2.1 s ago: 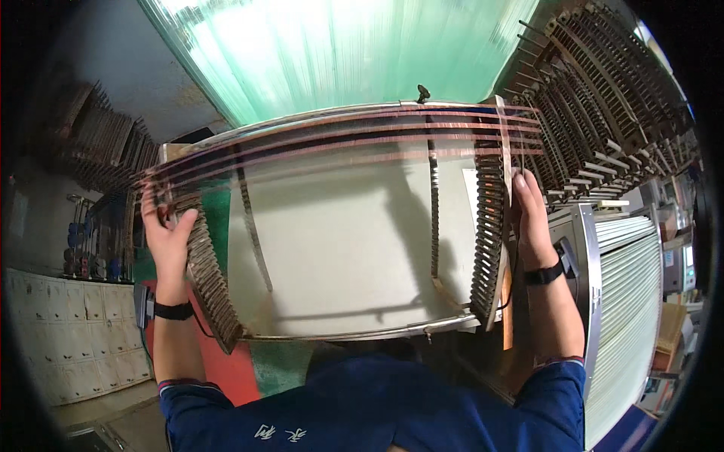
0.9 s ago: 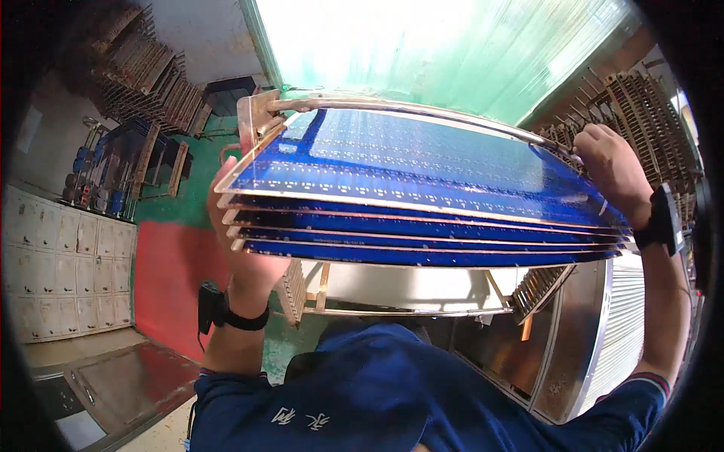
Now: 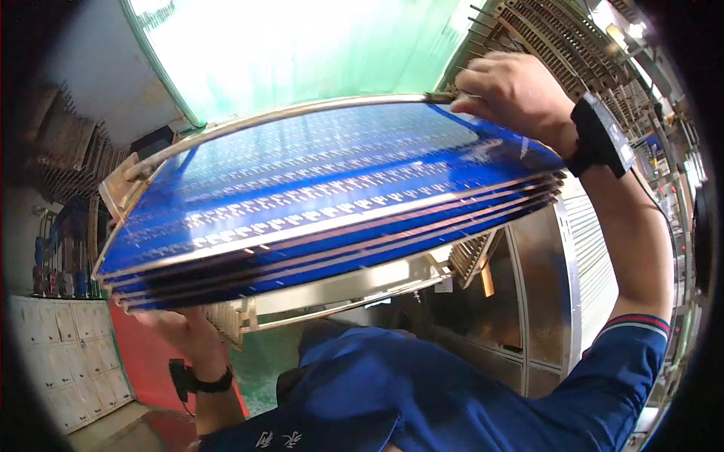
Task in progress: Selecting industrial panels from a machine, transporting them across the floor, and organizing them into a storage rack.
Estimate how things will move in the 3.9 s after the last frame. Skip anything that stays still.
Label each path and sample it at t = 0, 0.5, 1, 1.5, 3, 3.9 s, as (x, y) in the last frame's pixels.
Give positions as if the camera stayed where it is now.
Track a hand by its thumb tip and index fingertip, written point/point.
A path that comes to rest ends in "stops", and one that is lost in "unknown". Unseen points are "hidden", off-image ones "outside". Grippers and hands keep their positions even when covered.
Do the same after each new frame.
left hand: (175, 293)/(144, 281) (362, 295)/(349, 283) (337, 273)/(325, 269) (351, 253)/(325, 245) (298, 401)/(301, 403) (304, 252)/(302, 228)
right hand: (461, 106)/(477, 89) (571, 263)/(578, 238) (559, 271)/(569, 245) (568, 262)/(579, 243) (575, 292)/(591, 266) (595, 344)/(615, 341)

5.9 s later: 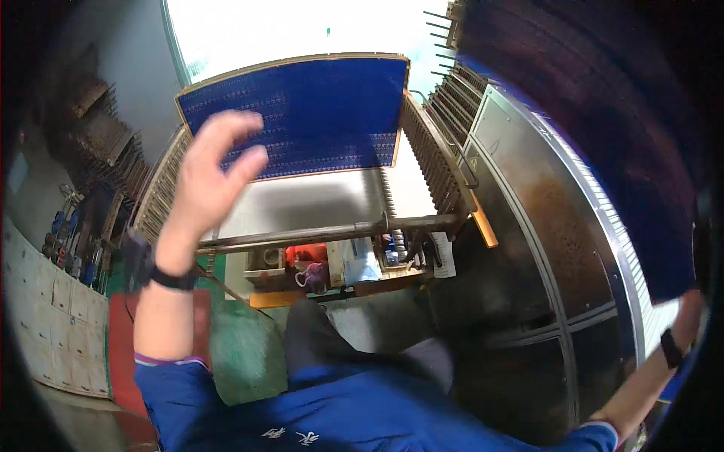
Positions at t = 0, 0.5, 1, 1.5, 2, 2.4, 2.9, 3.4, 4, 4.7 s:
pair of blue circuit board panels: hidden (351, 77) (354, 89) (311, 65) (288, 71) (283, 82) (277, 79) (283, 90) (281, 104) (289, 129)
left hand: (256, 153)/(249, 122) (164, 62)/(181, 53) (163, 77)/(171, 75) (160, 67)/(162, 68) (157, 78)/(163, 72) (158, 87)/(162, 88) (156, 91)/(157, 97) (162, 83)/(155, 87) (167, 88)/(165, 85) (209, 85)/(212, 72)

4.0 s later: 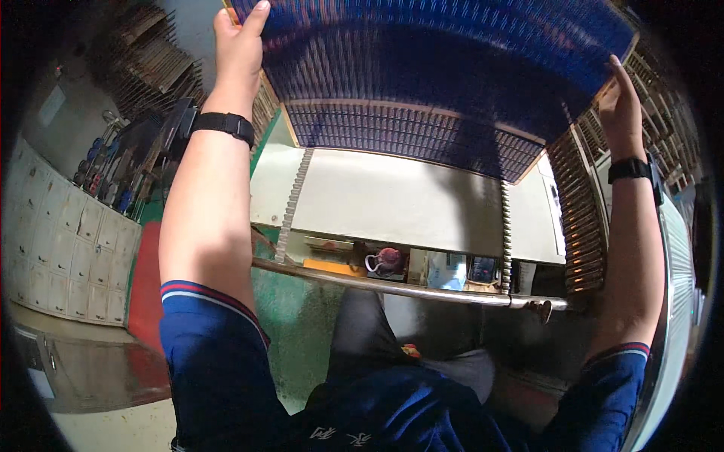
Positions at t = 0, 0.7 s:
pair of blue circuit board panels: (430, 68) (431, 102)
left hand: outside (340, 9)/outside

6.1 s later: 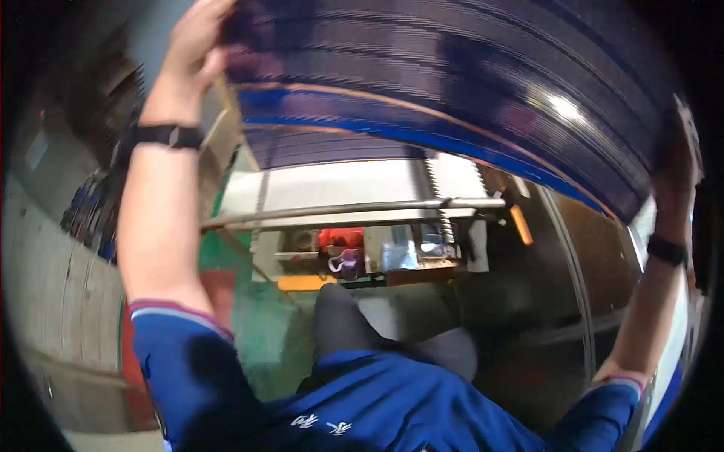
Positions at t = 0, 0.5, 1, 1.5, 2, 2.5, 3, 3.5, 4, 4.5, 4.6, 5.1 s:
pair of blue circuit board panels: (452, 73) (411, 59) (347, 45) (327, 66) (327, 59) (332, 78) (317, 92) (372, 77) stops
left hand: outside (197, 35)/(205, 34) (186, 27)/(184, 27) (200, 54)/(207, 49) (193, 69)/(197, 67) (201, 67)/(197, 62) (206, 70)/(199, 67) (199, 67)/(184, 63) (226, 70)/(216, 53) (398, 146)/(409, 129) (428, 135)/(438, 121) (448, 116)/(456, 103)

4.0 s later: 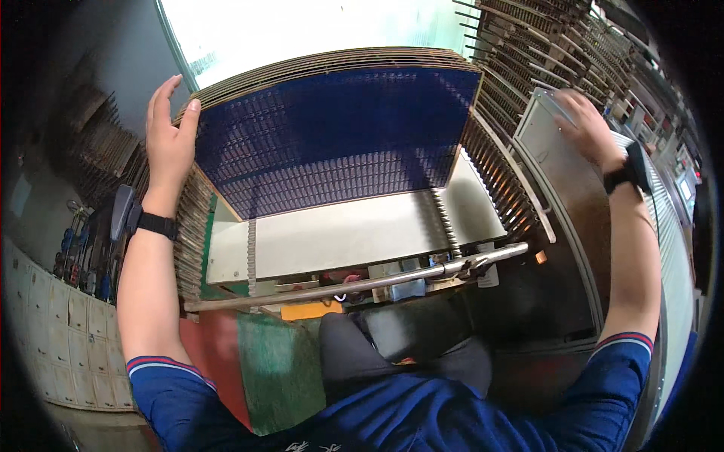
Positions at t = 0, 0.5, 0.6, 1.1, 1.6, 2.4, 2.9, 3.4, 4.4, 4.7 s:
left hand: (189, 100)/(175, 79) (410, 174)/(422, 151) (445, 159)/(456, 139) (467, 133)/(475, 116) (463, 137)/(470, 119) (508, 149)/(516, 135) (450, 302)/(437, 260) (421, 242)/(415, 223) (399, 176)/(388, 165) (396, 174)/(382, 163)
right hand: (559, 119)/(557, 93) (591, 163)/(597, 143) (592, 162)/(597, 141) (594, 169)/(599, 147) (597, 172)/(600, 146) (587, 165)/(594, 143) (586, 163)/(592, 141) (589, 167)/(595, 141) (591, 174)/(602, 144) (599, 178)/(587, 143)

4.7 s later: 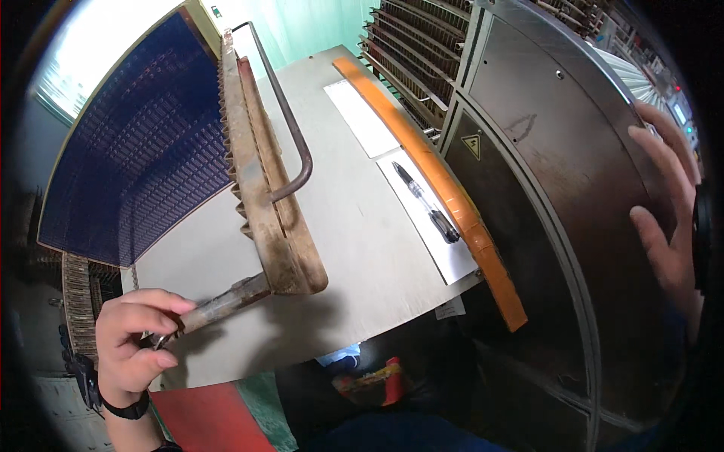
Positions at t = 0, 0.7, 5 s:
left hand: (177, 368)/(168, 325) (160, 376)/(171, 334) (207, 244)/(209, 186)
right hand: (653, 211)/(640, 126) (653, 204)/(633, 142) unknown

